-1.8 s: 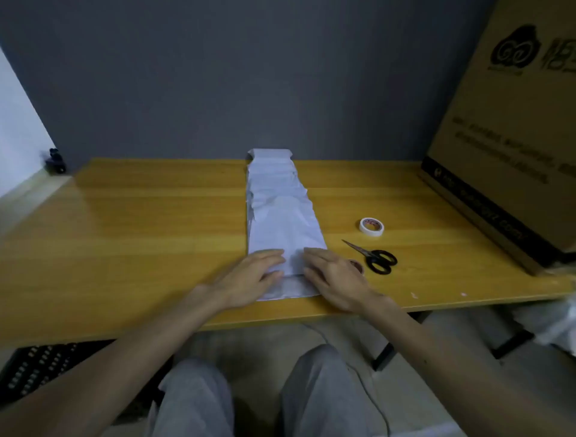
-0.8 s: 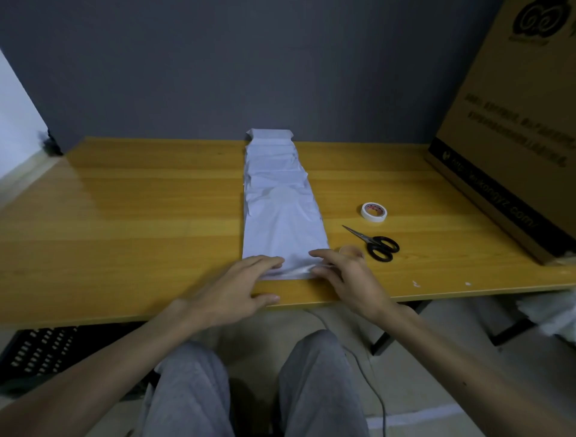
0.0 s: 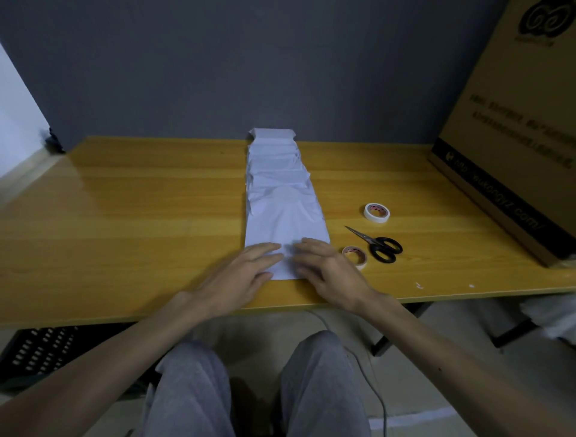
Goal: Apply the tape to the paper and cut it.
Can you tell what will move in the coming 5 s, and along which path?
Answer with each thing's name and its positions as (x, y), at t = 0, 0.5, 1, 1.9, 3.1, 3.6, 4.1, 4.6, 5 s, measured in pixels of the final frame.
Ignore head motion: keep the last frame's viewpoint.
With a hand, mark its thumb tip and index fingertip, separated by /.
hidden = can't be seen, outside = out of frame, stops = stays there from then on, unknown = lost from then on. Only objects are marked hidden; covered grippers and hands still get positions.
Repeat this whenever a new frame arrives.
thin white tape roll: (354, 258) (354, 258) (354, 258) (354, 258) (354, 258) (381, 261) (344, 252) (302, 259) (289, 249)
left hand: (273, 270)/(282, 254) (274, 289)/(283, 261) (275, 278)/(274, 247) (263, 271)/(282, 239) (272, 278)/(276, 250) (281, 271)/(283, 251) (307, 252)/(311, 226) (287, 260)/(292, 248) (281, 257)/(283, 242)
right hand: (300, 267)/(290, 258) (293, 284)/(286, 269) (280, 277)/(280, 249) (279, 280)/(281, 246) (332, 277)/(327, 243) (369, 267)/(363, 253) (329, 255)/(327, 233) (309, 258)/(302, 246) (303, 250)/(293, 247)

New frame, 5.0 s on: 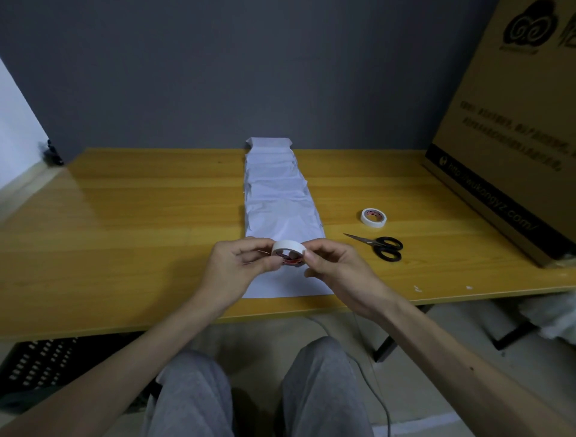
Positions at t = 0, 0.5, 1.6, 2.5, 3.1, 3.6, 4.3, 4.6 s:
thin white tape roll: (289, 252) (282, 255) (273, 257) (269, 263) (268, 261) (278, 267) stops
left hand: (280, 263)/(282, 248) (277, 256)/(279, 249) (277, 259)/(282, 255) (275, 260)/(281, 260) (270, 255)/(276, 253) (276, 260)/(279, 260) (278, 259)/(280, 256) (276, 261)/(279, 255)
right hand: (302, 255)/(292, 253) (293, 263)/(283, 260) (289, 256)/(285, 264) (285, 259)/(286, 272) (287, 262)/(281, 270) (280, 257)/(280, 274) (276, 256)/(279, 266) (285, 264)/(283, 268)

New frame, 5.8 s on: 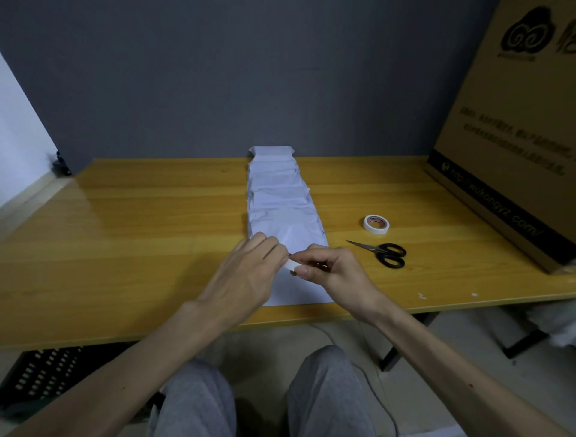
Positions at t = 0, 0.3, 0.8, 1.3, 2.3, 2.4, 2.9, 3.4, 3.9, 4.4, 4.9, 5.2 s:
thin white tape roll: (292, 265) (291, 262) (288, 263) (288, 236) (279, 252) (276, 251) (270, 251) (277, 257) (276, 258) (274, 263) stops
left hand: (277, 255)/(278, 266) (274, 251)/(277, 266) (269, 247)/(268, 265) (266, 232)/(261, 246) (266, 256)/(268, 267) (263, 255)/(263, 264) (254, 252)/(251, 263) (247, 252)/(243, 269) (245, 260)/(245, 269) (251, 264)/(251, 271) stops
right hand: (296, 270)/(286, 257) (293, 268)/(284, 257) (296, 268)/(287, 263) (302, 235)/(303, 221) (291, 241)/(288, 236) (286, 244)/(285, 234) (277, 250)/(276, 240) (284, 249)/(276, 241) (280, 249)/(278, 246) (279, 255)/(278, 252) (278, 256)/(277, 253) (278, 258)/(276, 257)

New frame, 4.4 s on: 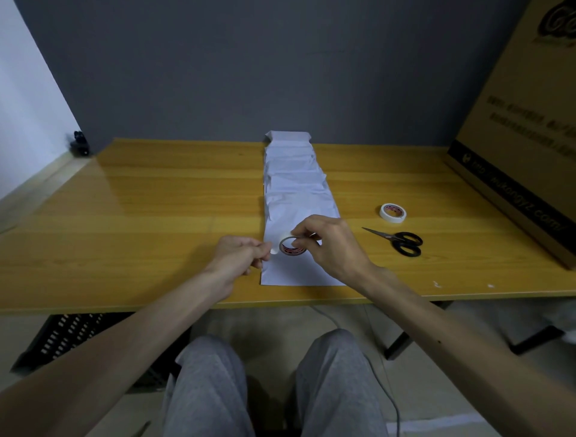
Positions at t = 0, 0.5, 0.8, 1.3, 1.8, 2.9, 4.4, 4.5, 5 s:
thin white tape roll: (292, 244) (291, 245) (293, 247) (287, 253) (285, 257) (277, 256) (298, 259) (302, 260) (308, 260)
left hand: (270, 245)/(269, 251) (274, 247)/(269, 255) (271, 248)/(269, 253) (270, 252)/(266, 258) (265, 258)/(260, 264) (249, 254)/(255, 254) (259, 283)/(269, 257) stops
right hand: (298, 237)/(297, 234) (297, 237)/(296, 235) (297, 240)/(295, 238) (293, 244)/(282, 242) (289, 248)/(278, 247) (283, 252)/(273, 245) (306, 252)/(287, 249) (309, 254)/(290, 251) (327, 253)/(294, 247)

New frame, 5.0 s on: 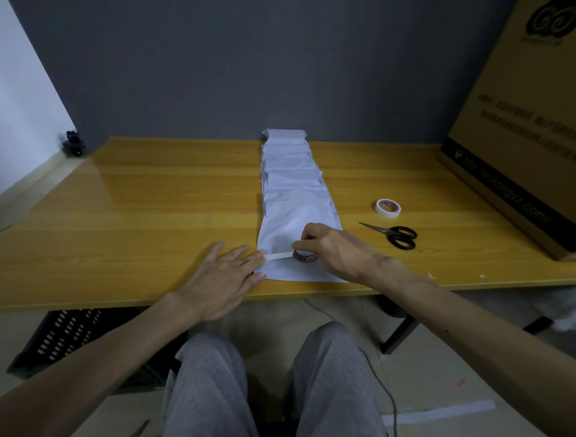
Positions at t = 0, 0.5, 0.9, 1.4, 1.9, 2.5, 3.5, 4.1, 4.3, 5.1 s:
thin white tape roll: (306, 253) (302, 251) (302, 254) (300, 253) (296, 254) (295, 254) (328, 256) stops
left hand: (262, 272)/(269, 253) (268, 262)/(264, 260) (278, 265)/(282, 246) (275, 267)/(283, 247) (274, 264)/(285, 241) (293, 277)/(288, 245) (294, 282)/(289, 248) (301, 267)/(294, 254) (296, 266)/(293, 250) (302, 271)/(301, 250)
right hand: (324, 246)/(292, 241) (313, 247)/(290, 238) (302, 251)/(292, 247) (303, 246)/(289, 238) (299, 248)/(284, 240) (302, 251)/(290, 244) (344, 253)/(318, 248) (348, 255)/(318, 252) (344, 253)/(318, 239) (332, 250)/(316, 250)

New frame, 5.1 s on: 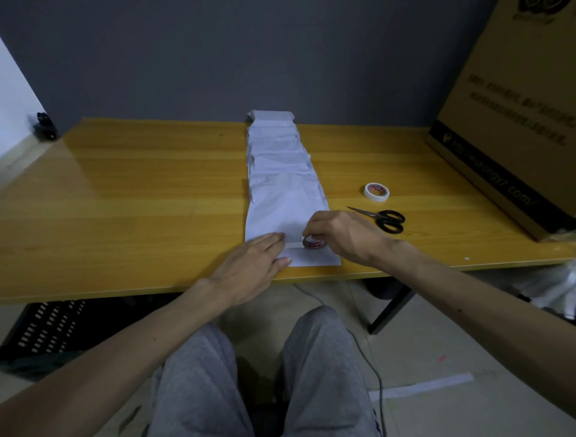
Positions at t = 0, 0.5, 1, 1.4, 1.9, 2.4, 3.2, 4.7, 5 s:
thin white tape roll: (314, 241) (310, 241) (306, 241) (306, 241) (307, 239) (319, 241) (339, 241) (330, 242) (328, 243)
left hand: (290, 257)/(288, 236) (299, 261)/(294, 235) (298, 259)/(295, 230) (308, 265)/(296, 231) (304, 266)/(298, 234) (303, 268)/(296, 235) (304, 265)/(298, 235) (300, 258)/(316, 233) (311, 254)/(319, 234)
right hand: (320, 235)/(304, 235) (327, 237)/(299, 236) (312, 239)/(297, 234) (309, 237)/(302, 231) (314, 236)/(302, 226) (324, 232)/(313, 229) (346, 237)/(330, 238) (335, 236)/(325, 231) (335, 238)/(321, 233)

